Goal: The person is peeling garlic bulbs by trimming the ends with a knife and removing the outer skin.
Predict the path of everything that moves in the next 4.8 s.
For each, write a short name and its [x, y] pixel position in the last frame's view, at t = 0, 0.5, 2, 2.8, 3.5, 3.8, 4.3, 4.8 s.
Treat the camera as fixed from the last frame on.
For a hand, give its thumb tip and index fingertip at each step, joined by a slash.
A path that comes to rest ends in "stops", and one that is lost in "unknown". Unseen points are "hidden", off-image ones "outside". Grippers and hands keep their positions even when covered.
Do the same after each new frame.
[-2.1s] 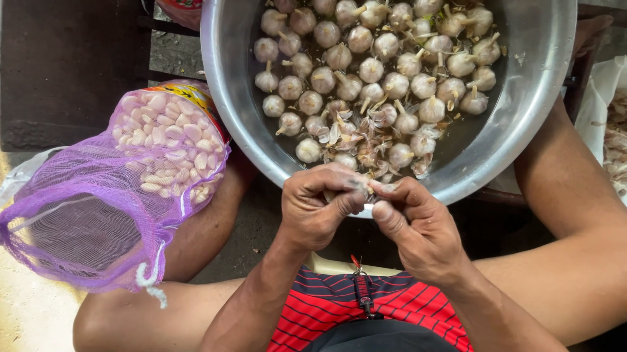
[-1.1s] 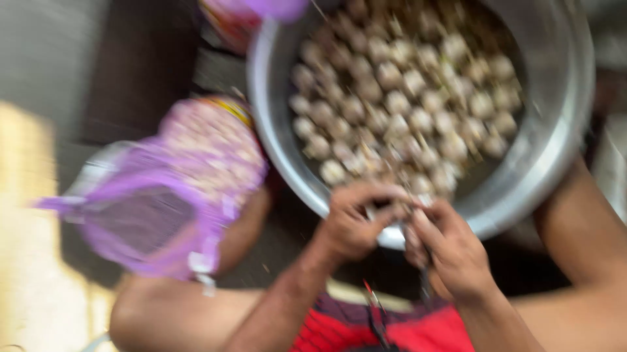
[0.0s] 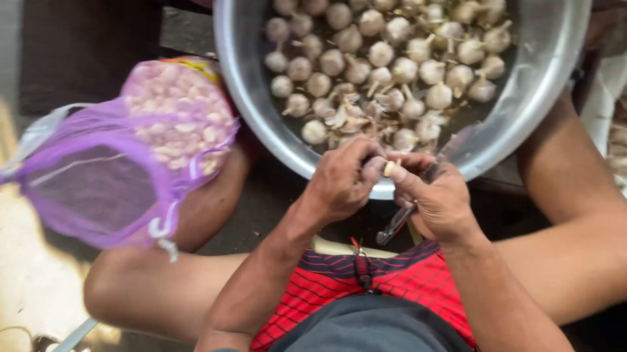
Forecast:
steel knife: [423, 188] [423, 191] [438, 179] [446, 177] [445, 176] [439, 178] [447, 172] [416, 26]
small garlic clove: [390, 169] [397, 162] [399, 168] [403, 173] [397, 169] [394, 171] [407, 166] [371, 30]
left hand: [383, 157]/[385, 155] [391, 164]/[388, 164] [377, 170]/[398, 152] [380, 171]/[397, 165] [378, 169]/[377, 174] [384, 168]/[374, 180] [349, 144]/[365, 121] [334, 137]/[338, 124]
right hand: [387, 165]/[390, 159] [397, 163]/[400, 157] [399, 175]/[409, 164] [401, 179]/[412, 171] [404, 172]/[410, 163] [401, 172]/[398, 163] [407, 170]/[410, 147] [360, 47]/[378, 54]

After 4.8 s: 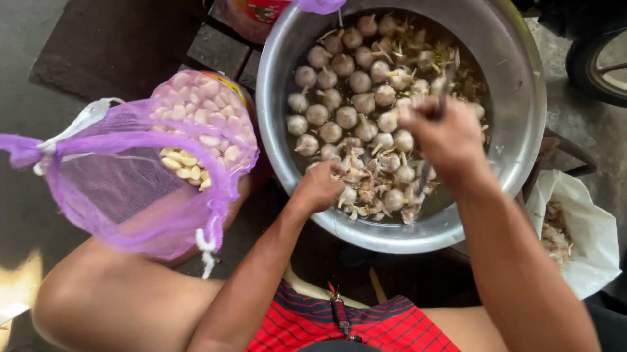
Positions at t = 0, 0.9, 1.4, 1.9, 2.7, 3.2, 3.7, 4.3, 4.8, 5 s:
steel knife: [438, 119] [420, 188] [410, 228] [400, 226] [426, 264] [414, 269] [424, 238] [425, 238] [420, 243] [427, 241]
garlic clove with loose skin: hidden [382, 191] [401, 207] [399, 211] [410, 217] [400, 215] [395, 216] [398, 219] [403, 220] [404, 223]
left hand: [340, 185]/[343, 174] [389, 198]/[384, 173] [403, 215]/[406, 197] [399, 217]/[401, 200] [407, 227]/[416, 203] [395, 220]/[392, 203] [399, 226]/[396, 212] [390, 217]/[404, 214] [408, 222]/[406, 223] [407, 219]/[402, 220]
right hand: [390, 121]/[402, 131] [417, 221]/[404, 192] [414, 233]/[409, 204] [407, 233]/[398, 218] [429, 216]/[425, 223] [412, 217]/[409, 222] [398, 220]/[397, 217] [399, 229]/[403, 215] [398, 228]/[401, 224] [399, 229]/[403, 222]

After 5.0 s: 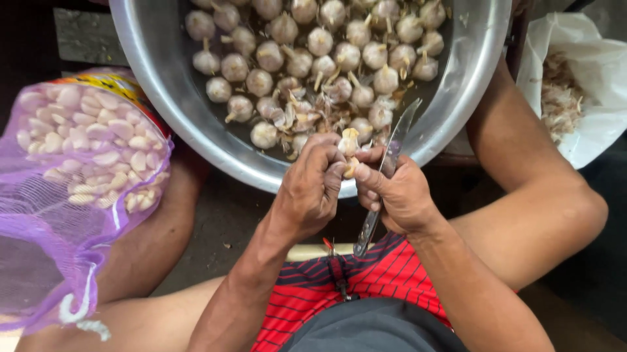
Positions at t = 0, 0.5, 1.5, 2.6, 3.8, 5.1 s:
steel knife: [388, 171] [394, 172] [397, 177] [395, 175] outside [370, 164]
left hand: [342, 163]/[340, 165] [331, 155]/[340, 155] [340, 181]/[342, 184] [335, 162]/[339, 162] [289, 155]/[298, 131] [325, 144]/[328, 144]
right hand: [353, 169]/[357, 159] [365, 168]/[358, 154] [364, 177]/[376, 167] [363, 166]/[362, 156] outside [340, 154]/[346, 149]

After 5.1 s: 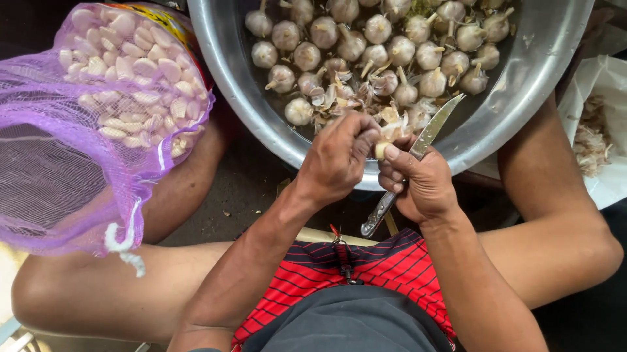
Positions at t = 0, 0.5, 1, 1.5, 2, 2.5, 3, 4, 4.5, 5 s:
steel knife: [412, 161] [424, 167] [423, 164] [421, 164] [422, 173] [434, 134] [399, 29] [397, 171] [403, 154] [380, 165]
pale garlic clove: [382, 150] [396, 143] [386, 157] [387, 152] [393, 161] [400, 124] hidden hidden hidden hidden
whole garlic bulb: [332, 130] [332, 130] [332, 130] [332, 130] [332, 130] [315, 121] [298, 112] [382, 134] [374, 139] [370, 140]
left hand: [376, 132]/[377, 133] [390, 147]/[387, 146] [366, 145]/[365, 147] [378, 140]/[384, 136] [376, 183]/[402, 137] [334, 133]/[348, 117] [302, 110]/[302, 91] [383, 139]/[373, 119] [372, 146]/[377, 106] [370, 138]/[382, 121]
right hand: [383, 146]/[390, 142] [399, 147]/[403, 144] [387, 159]/[392, 155] [392, 157]/[397, 130] [399, 165]/[395, 148] [407, 120]/[398, 107] outside [367, 150]/[377, 128] [375, 149]/[386, 131] [379, 150]/[369, 146]

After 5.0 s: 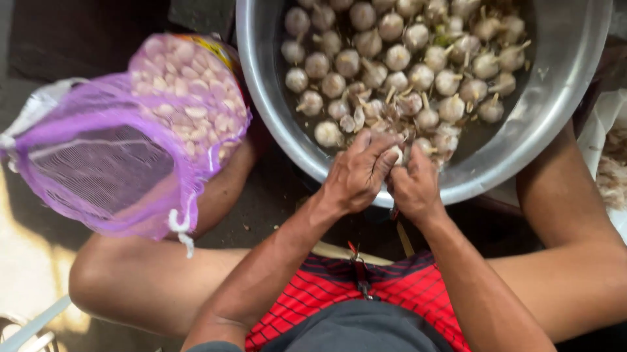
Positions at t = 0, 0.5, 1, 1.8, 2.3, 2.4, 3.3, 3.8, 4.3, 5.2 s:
steel knife: [402, 181] [402, 164] [437, 166] [416, 162] [420, 166] [422, 165] [401, 163] [401, 169] [438, 197] [443, 173]
whole garlic bulb: [393, 155] [385, 154] [341, 141] [401, 143] [404, 148] [405, 149] [400, 149] [400, 154] [409, 158] [398, 164]
left hand: [394, 153]/[405, 139] [384, 138]/[390, 133] [340, 123]/[354, 125] [398, 145]/[401, 133] [399, 150]/[406, 137] [399, 151]/[408, 140] [401, 155]/[402, 139] [403, 161]/[404, 144] [393, 166]/[412, 141] [403, 178]/[395, 152]
right hand: [401, 167]/[392, 163] [387, 159]/[375, 154] [416, 149]/[415, 136] [414, 162]/[415, 137] [417, 170]/[414, 140] [419, 169]/[416, 140] [400, 165]/[399, 156] [412, 167]/[404, 160] [433, 158]/[432, 170] [409, 167]/[416, 160]

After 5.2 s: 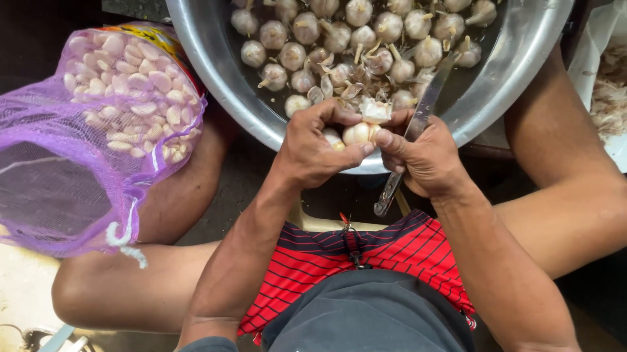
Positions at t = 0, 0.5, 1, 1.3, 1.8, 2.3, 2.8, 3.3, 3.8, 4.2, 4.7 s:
steel knife: [413, 135] [417, 137] [410, 115] outside [395, 130] [397, 144] [406, 143] [410, 144] [411, 140] [418, 139] [416, 142]
whole garlic bulb: [360, 134] [358, 121] [333, 119] [328, 116] [349, 119] [356, 140] [371, 128] [369, 129] [364, 137] [365, 138] [367, 132]
left hand: [369, 148]/[358, 121] [353, 122]/[367, 104] [334, 125]/[332, 111] [327, 121]/[323, 109] [353, 124]/[351, 105] [370, 137]/[371, 129] [372, 141]/[372, 129] [366, 137]/[359, 140] [349, 132]/[352, 134] [371, 138]/[376, 117] [359, 125]/[368, 111]
right hand: [377, 134]/[385, 125] [387, 126]/[390, 106] [376, 110]/[391, 106] outside [368, 113]/[370, 111] [375, 125]/[378, 128] [384, 120]/[394, 124] [376, 126]/[389, 132] [379, 139]/[388, 133] [377, 146]/[386, 122] [383, 132]/[381, 123]

